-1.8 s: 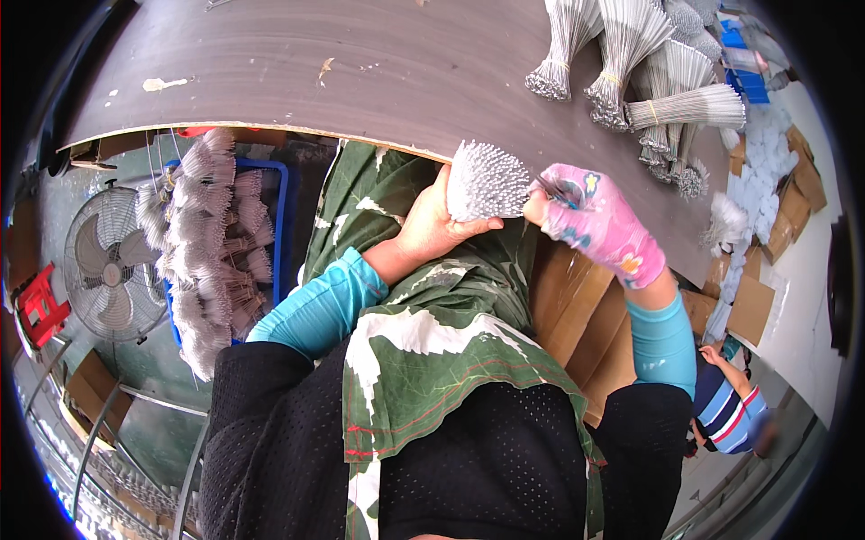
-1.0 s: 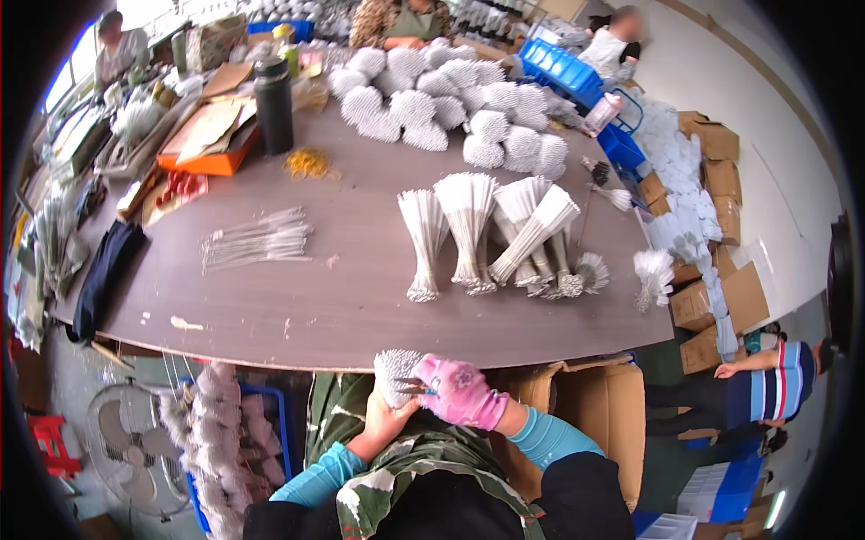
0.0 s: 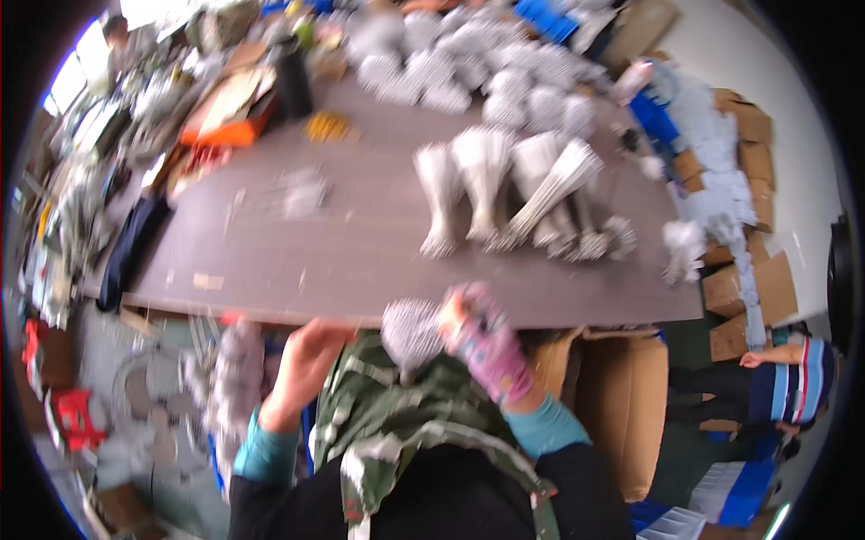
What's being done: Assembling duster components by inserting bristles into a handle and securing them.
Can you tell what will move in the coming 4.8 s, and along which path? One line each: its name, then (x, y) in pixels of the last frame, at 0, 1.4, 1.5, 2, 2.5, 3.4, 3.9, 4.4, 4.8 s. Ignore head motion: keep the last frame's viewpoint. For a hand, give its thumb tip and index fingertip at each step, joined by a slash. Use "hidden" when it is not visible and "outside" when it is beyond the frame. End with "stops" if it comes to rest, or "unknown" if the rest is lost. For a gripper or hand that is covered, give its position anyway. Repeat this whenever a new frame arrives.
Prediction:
bundle of white bristle sticks: (412, 333) (412, 333) (412, 333) (412, 333) (412, 333) (418, 332) (422, 330) (431, 330) (431, 331)
small blue-handled snips: hidden (439, 349) (437, 349) hidden hidden (464, 339) (471, 344) hidden hidden
single white bristle stick: hidden (412, 330) (412, 330) (407, 329) (287, 187) hidden hidden hidden hidden
left hand: (344, 340)/(348, 331) (406, 337)/(410, 327) (406, 337)/(410, 327) (398, 333)/(405, 333) (316, 192)/(318, 191) (443, 373)/(422, 334) (445, 355)/(436, 327) (443, 350)/(426, 327) (443, 348)/(424, 328)
right hand: (461, 306)/(458, 300) (437, 319)/(422, 358) (435, 319)/(421, 360) (480, 299)/(450, 330) (485, 313)/(479, 318) (450, 342)/(444, 333) (469, 326)/(455, 345) (439, 332)/(464, 340) (429, 333)/(459, 332)

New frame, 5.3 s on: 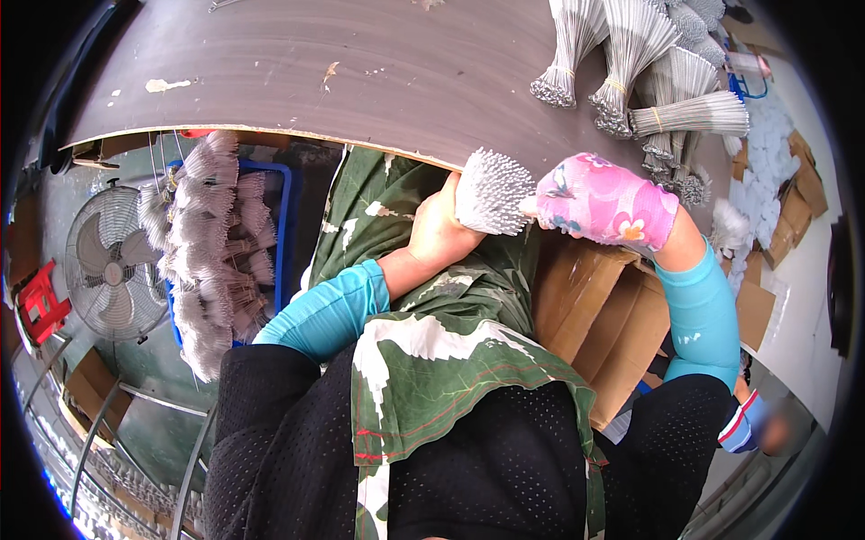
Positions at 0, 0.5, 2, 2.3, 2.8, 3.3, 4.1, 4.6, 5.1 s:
left hand: (491, 213)/(471, 182) (492, 212)/(471, 181) (492, 214)/(471, 180) (510, 235)/(473, 179) stops
right hand: (525, 212)/(550, 218) (523, 218)/(550, 215) (522, 209)/(550, 212) (524, 215)/(546, 202) (526, 215)/(552, 209) (540, 216)/(551, 223) (518, 244)/(547, 210) (551, 185)/(553, 220) (538, 224)/(539, 223)

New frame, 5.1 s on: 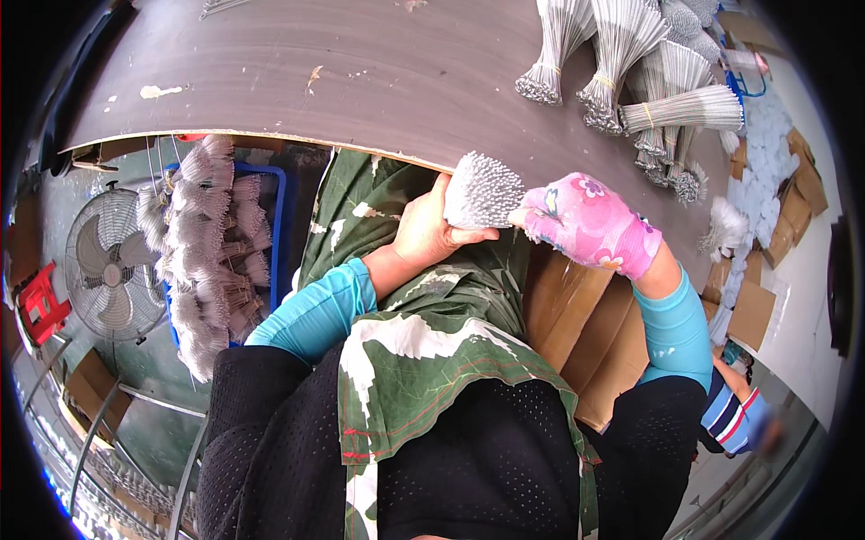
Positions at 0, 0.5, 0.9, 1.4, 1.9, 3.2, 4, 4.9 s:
right hand: (522, 222)/(525, 222) (518, 226)/(534, 218) (520, 219)/(533, 212) (515, 209)/(535, 201) (518, 209)/(528, 203) (514, 212)/(532, 203) (519, 205)/(547, 231) (525, 232)/(539, 221)

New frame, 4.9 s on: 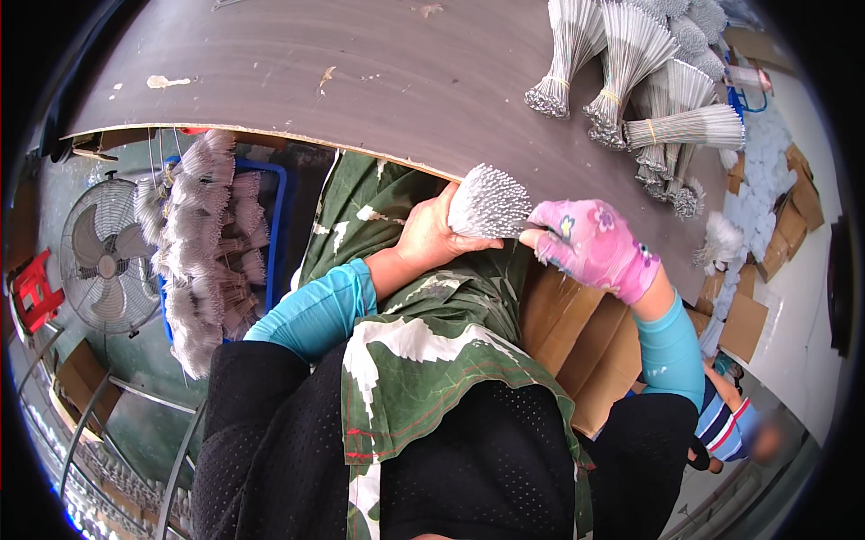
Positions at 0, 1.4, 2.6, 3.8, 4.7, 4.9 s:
right hand: (528, 242)/(542, 231) (524, 225)/(532, 247) (515, 233)/(535, 241) (520, 226)/(545, 247) (511, 223)/(539, 240) (509, 227)/(533, 226)

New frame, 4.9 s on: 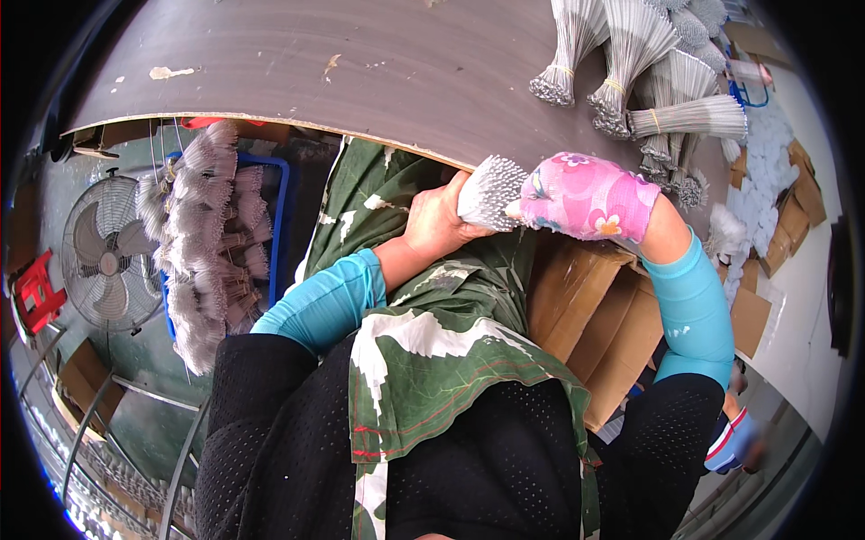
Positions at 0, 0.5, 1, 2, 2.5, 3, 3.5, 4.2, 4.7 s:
bundle of white bristle sticks: (492, 193) (492, 191) (495, 196) (495, 190) (490, 195) (495, 186) (465, 179) stops
left hand: (501, 226)/(479, 179) (500, 225)/(480, 176) (500, 229)/(479, 180) (503, 225)/(478, 178) (502, 230)/(479, 181) (502, 229)/(483, 165) (482, 222)/(478, 182) stops
right hand: (517, 214)/(540, 214) (518, 207)/(542, 209) (523, 215)/(546, 220) (523, 210)/(545, 219) (517, 215)/(538, 211) (540, 186)/(543, 196) (511, 142)/(491, 144) (502, 140)/(490, 142) (501, 142)/(491, 143)

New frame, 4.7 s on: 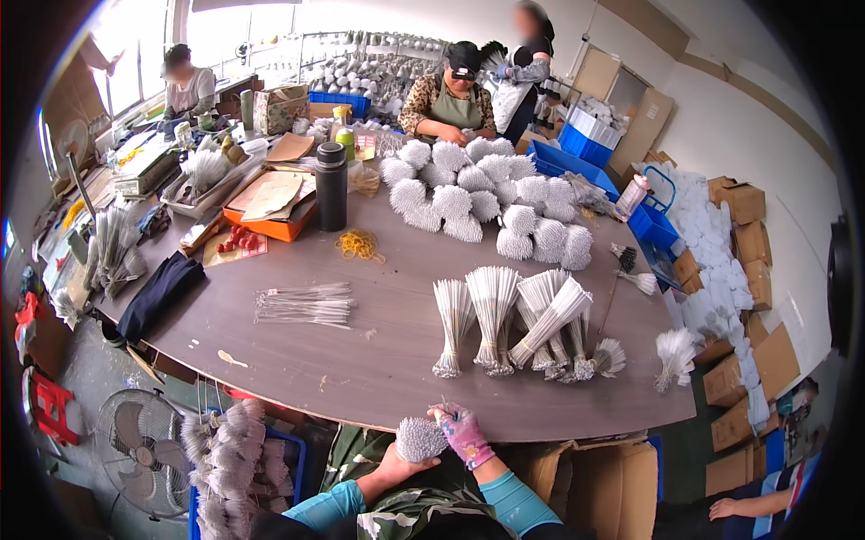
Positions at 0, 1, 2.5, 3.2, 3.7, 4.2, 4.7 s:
bundle of white bristle sticks: (420, 439) (418, 436) (418, 420) (415, 434) (426, 439) stops
small blue-handled snips: (447, 408) (447, 411) hidden (438, 407) (455, 435) hidden hidden
left hand: (438, 464)/(431, 432) (437, 460)/(428, 432) (440, 435)/(420, 417) (435, 455)/(427, 425) (438, 457)/(427, 431) stops
right hand: (436, 408)/(430, 411) (427, 411)/(427, 413) (426, 395)/(425, 399) (422, 411)/(419, 412) (450, 422)/(449, 441) (431, 439)/(446, 435) (426, 438)/(443, 433)

